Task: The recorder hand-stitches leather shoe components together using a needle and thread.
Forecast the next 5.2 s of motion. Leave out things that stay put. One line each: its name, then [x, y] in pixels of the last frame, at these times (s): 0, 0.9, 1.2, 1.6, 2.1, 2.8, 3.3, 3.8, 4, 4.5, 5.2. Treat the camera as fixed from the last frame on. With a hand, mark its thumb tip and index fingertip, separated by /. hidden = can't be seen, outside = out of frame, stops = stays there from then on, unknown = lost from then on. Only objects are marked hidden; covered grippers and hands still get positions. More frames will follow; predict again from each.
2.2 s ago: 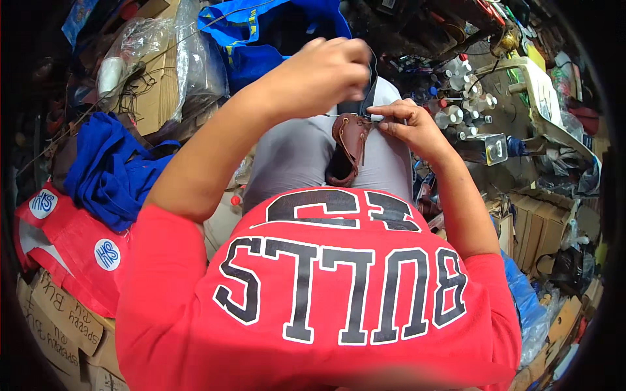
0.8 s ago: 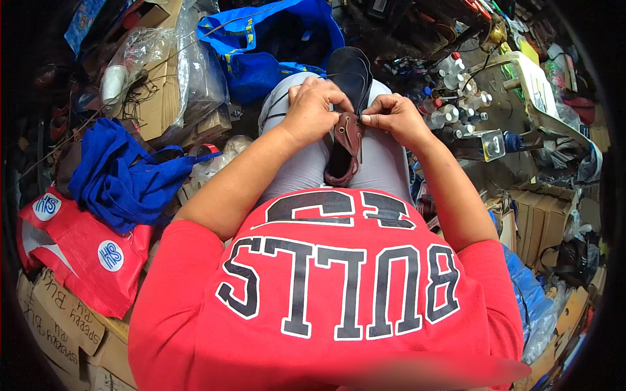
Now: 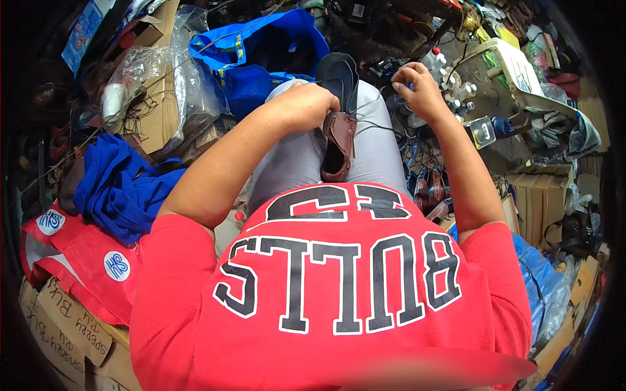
black stitching thread: [376, 124] [364, 111] [360, 121] [377, 119] [370, 114] [365, 113] [374, 110] [365, 113] [365, 114] hidden hidden
left hand: [322, 113]/[332, 111] [204, 119]/[209, 113] [164, 52]/[188, 55] [148, 76]/[148, 67] [171, 69]/[179, 47] [239, 71]/[237, 69] [275, 73]/[283, 54] [351, 107]/[359, 79] [350, 110]/[358, 90] [354, 113]/[350, 109] [347, 113]/[360, 113]
right hand: [394, 87]/[398, 84] [434, 115]/[432, 113] [453, 50]/[441, 56] [446, 136]/[441, 130] [491, 176]/[489, 161] [429, 122]/[430, 127] [467, 130]/[463, 122] [378, 111]/[374, 104] [376, 115]/[371, 108] [369, 119]/[369, 113] [377, 124]/[367, 119]

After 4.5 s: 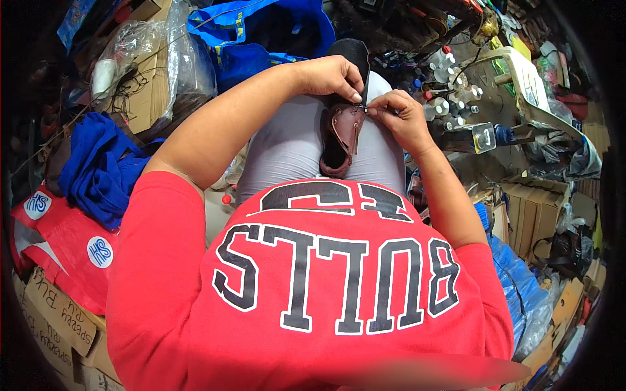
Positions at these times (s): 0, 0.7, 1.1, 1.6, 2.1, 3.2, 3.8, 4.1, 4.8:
brown and black leather shoe upper: [345, 109] [346, 109] [345, 107] [345, 109] [347, 109] [344, 110] [362, 119] [351, 112] [354, 113]
black stitching thread: hidden hidden hidden [368, 112] [379, 107] [379, 113] [379, 113] [379, 113] [380, 121]
metal sewing needle: [363, 108] hidden hidden hidden hidden hidden hidden hidden [375, 112]
left hand: [356, 104]/[352, 100] [348, 104]/[362, 105] [352, 93]/[361, 91] [327, 101]/[338, 69] [335, 99]/[342, 91] [294, 116]/[280, 77] [343, 158]/[354, 123] [363, 97]/[370, 71] [361, 96]/[371, 79]
right hand: [372, 112]/[371, 106] [380, 119]/[369, 113] [375, 106]/[365, 107] [374, 121]/[380, 110] [430, 89]/[426, 107] [408, 108]/[411, 72] [379, 94]/[388, 92] [376, 104]/[380, 96] [394, 121]/[387, 114]

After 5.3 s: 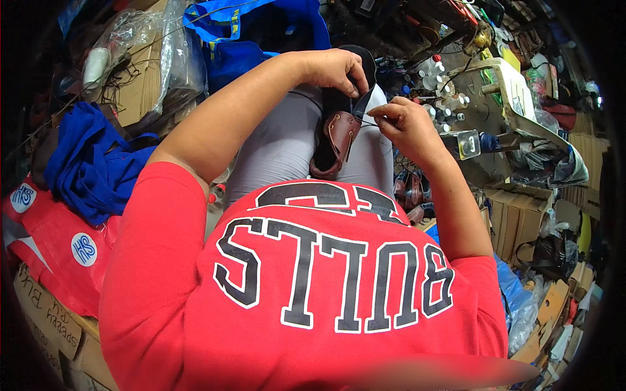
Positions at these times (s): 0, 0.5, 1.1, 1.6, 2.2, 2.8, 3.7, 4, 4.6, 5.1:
tan-brown laced leather shoe upper: hidden hidden hidden hidden hidden hidden hidden [398, 136] [388, 130] [418, 146]
black stitching thread: [369, 123] [369, 124] [369, 124] [370, 125] [369, 123] [291, 93] [373, 122] stops
left hand: [354, 100]/[364, 95] [356, 101]/[366, 95] [351, 104]/[366, 95] [353, 105]/[369, 95] [347, 107]/[369, 95] [252, 64]/[256, 59] [303, 102]/[306, 95] [286, 92]/[289, 76] [295, 102]/[302, 81] [288, 62]/[292, 59]
right hand: [381, 121]/[374, 115] [380, 120]/[372, 112] [379, 121]/[370, 113] [375, 121]/[367, 112] [371, 120]/[364, 112] [369, 132]/[358, 117] [448, 132]/[444, 135] [430, 182]/[429, 184] [374, 132]/[385, 126] [414, 161]/[410, 158]

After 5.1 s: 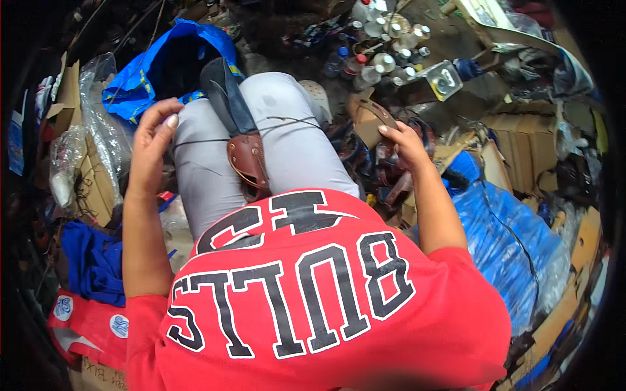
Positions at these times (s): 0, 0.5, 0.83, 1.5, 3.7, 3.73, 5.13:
tan-brown laced leather shoe upper: [370, 117] [388, 208] [393, 187] [385, 177] hidden hidden hidden
black stitching thread: [286, 121] [286, 121] [286, 121] [286, 121] [222, 122] [216, 122] [228, 107]
left hand: [175, 118]/[183, 108] [321, 149]/[335, 110] [351, 135]/[350, 135] [347, 126]/[349, 130] [189, 147]/[187, 142] [177, 147]/[176, 143] [168, 124]/[174, 112]
right hand: [381, 129]/[378, 125] [466, 211]/[454, 168] [477, 209]/[457, 162] [459, 195]/[447, 161] [277, 117]/[269, 111] [280, 117]/[271, 111] [291, 137]/[270, 126]

